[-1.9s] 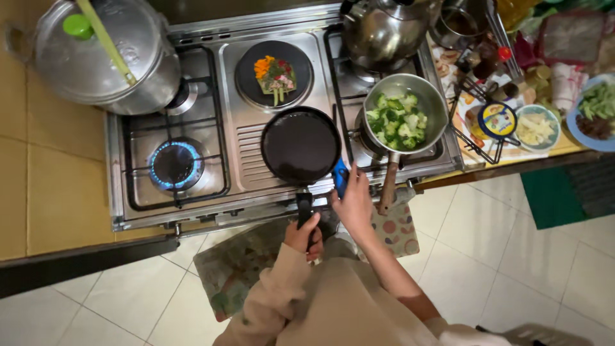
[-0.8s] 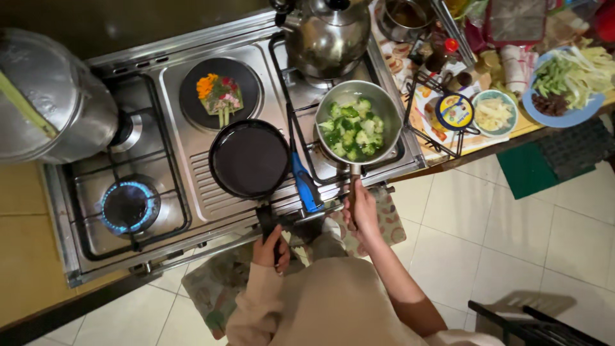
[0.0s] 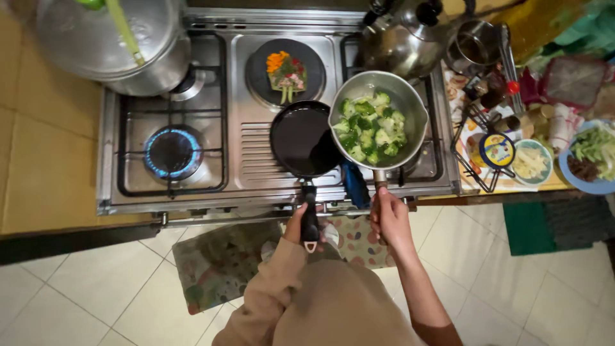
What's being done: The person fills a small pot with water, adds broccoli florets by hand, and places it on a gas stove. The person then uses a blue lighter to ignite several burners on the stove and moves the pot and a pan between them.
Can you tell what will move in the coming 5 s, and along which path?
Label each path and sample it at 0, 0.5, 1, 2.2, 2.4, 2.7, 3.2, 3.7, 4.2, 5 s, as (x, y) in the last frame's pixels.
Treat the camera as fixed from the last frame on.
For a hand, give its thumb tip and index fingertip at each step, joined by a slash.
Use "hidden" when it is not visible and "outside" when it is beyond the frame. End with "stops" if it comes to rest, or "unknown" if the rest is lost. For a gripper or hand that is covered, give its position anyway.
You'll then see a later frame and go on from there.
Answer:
small metal saucepan with broccoli: (379, 120) (244, 123) (196, 123) (165, 85) (170, 132) stops
small black frying pan: (305, 140) (305, 124) (305, 124) (305, 124) (305, 124) (305, 124) (269, 101) (275, 110) (229, 117) (243, 88)
flat flower bouquet ornament: (285, 75) (285, 75) (285, 75) (285, 75) (285, 75) (285, 75) (285, 75) (276, 62) (272, 65) (317, 115)
left hand: (306, 205)/(324, 208) (286, 214)/(304, 212) (278, 233)/(291, 233) (238, 221)/(254, 217) (237, 209)/(252, 206) (250, 187)/(264, 185) (300, 193)/(303, 188) (305, 192)/(301, 190) (269, 202)/(264, 204) (262, 152)/(258, 155)
right hand: (384, 189)/(373, 204) (288, 193)/(284, 209) (237, 182)/(237, 197) (202, 149)/(197, 159) (201, 167)/(201, 173) (215, 202)/(207, 189) (310, 68)/(308, 67) (298, 65)/(301, 66) (299, 70)/(301, 69) (343, 126)/(341, 122)

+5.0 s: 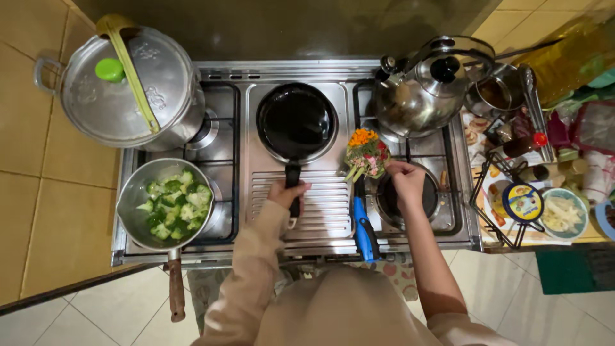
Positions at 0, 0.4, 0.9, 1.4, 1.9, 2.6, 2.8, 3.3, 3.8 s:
small black frying pan: (296, 121) (353, 110) stops
flat flower bouquet ornament: (366, 154) (368, 172) (370, 205) (358, 210) (354, 205) (344, 207) stops
left hand: (307, 186)/(301, 187) (295, 161)/(319, 171) (300, 230)/(317, 232) (298, 251)/(314, 253) (294, 261)/(306, 256) (215, 69)/(193, 64) (189, 57)/(174, 59) (137, 272)/(149, 261) (208, 242)/(222, 237)
right hand: (390, 167)/(387, 163) (393, 185)/(390, 180) (391, 212)/(389, 209) (382, 211)/(379, 208) (375, 200)/(378, 199) (254, 304)/(258, 299) outside (326, 262)/(321, 253) (308, 264)/(302, 259)

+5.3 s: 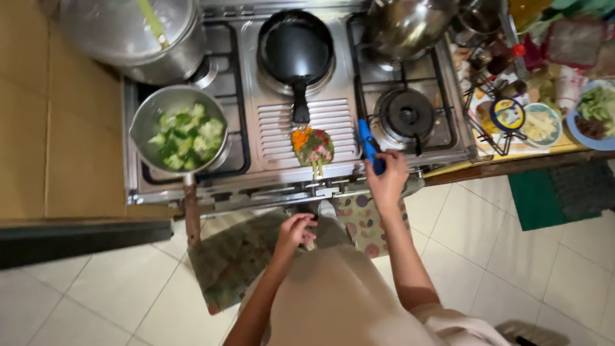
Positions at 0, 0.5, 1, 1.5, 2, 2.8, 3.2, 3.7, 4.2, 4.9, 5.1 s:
blue long-neck lighter: (368, 139) (361, 144) (354, 143) (351, 136) (345, 137) (423, 180) (431, 222) (417, 230) (400, 230) (396, 228) (394, 228)
black stove knob: hidden hidden hidden hidden hidden (335, 195) (340, 203) (329, 196) (320, 196) (339, 192) (338, 192)
left hand: (306, 219)/(311, 217) (303, 221)/(312, 218) (303, 223)/(312, 221) (305, 224)/(313, 224) (300, 228)/(307, 228) (344, 223)/(342, 221) (350, 212)/(343, 210) (339, 199)/(331, 207) (329, 199)/(320, 209) (350, 192)/(342, 203) (350, 191)/(342, 201)
right hand: (368, 160)/(378, 154) (365, 169)/(381, 150) (351, 171)/(372, 147) (346, 160)/(372, 137) (346, 164)/(371, 142) (432, 204)/(427, 185) (433, 242)/(434, 241) (413, 243)/(415, 248) (391, 242)/(395, 250) (392, 241)/(392, 244) (391, 241)/(391, 246)

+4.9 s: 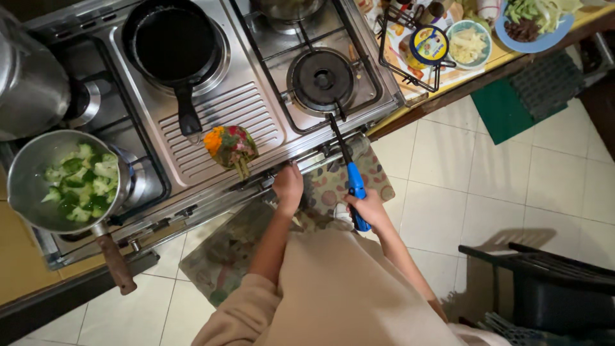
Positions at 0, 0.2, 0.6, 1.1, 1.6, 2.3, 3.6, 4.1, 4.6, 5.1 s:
blue long-neck lighter: (355, 179) (354, 179) (354, 176) (352, 176) (351, 173) (349, 166) (342, 164) (336, 162) (342, 165) (337, 172)
left hand: (296, 162)/(293, 176) (295, 162)/(293, 173) (294, 164)/(292, 174) (295, 163)/(297, 175) (291, 155)/(304, 160) (291, 155)/(301, 159) (288, 154)/(298, 158) (288, 153)/(299, 160) (287, 152)/(298, 157) (287, 152)/(297, 155)
right hand: (345, 198)/(347, 201) (345, 198)/(348, 203) (345, 196)/(348, 200) (343, 193)/(346, 196) (339, 189)/(345, 195) (335, 183)/(342, 187) (329, 181)/(334, 187) (322, 177)/(327, 184) (330, 180)/(334, 188) (325, 186)/(327, 193)

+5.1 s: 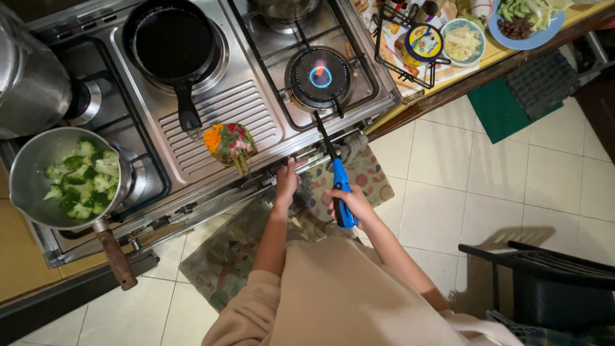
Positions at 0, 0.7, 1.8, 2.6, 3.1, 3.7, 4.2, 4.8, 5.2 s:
blue long-neck lighter: (340, 177) (344, 178) (316, 178) (272, 127) (293, 137) (293, 137) (293, 137) hidden hidden
left hand: (292, 158)/(302, 161) (289, 159)/(304, 159) (285, 192)/(293, 188) (279, 210)/(288, 204) (315, 206)/(323, 205) (397, 203)/(403, 206) (492, 211)/(491, 212) (521, 167)/(519, 173) (589, 82)/(587, 91)
right hand: (328, 191)/(331, 198) (333, 191)/(336, 197) (312, 194)/(320, 175) (276, 155)/(289, 125) (327, 185)/(332, 166) (424, 197)/(429, 186) (498, 205)/(498, 197) (543, 200)/(544, 192) (605, 151)/(605, 144)

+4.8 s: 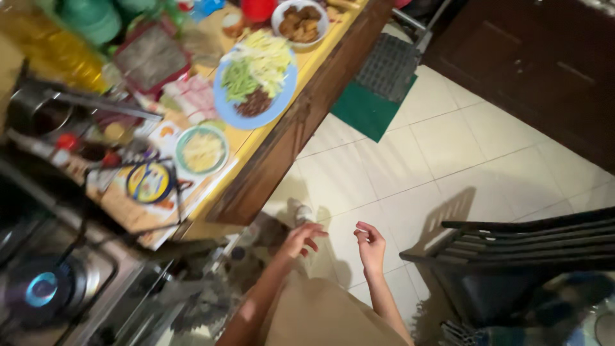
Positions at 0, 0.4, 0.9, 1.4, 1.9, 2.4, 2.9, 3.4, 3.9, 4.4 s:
left hand: (311, 228)/(321, 227) (310, 130)/(321, 133) (366, 45)/(374, 54) outside/(425, 2) outside outside outside outside outside outside
right hand: (359, 234)/(358, 225) (376, 163)/(375, 156) (413, 83)/(413, 82) outside outside outside outside outside outside outside

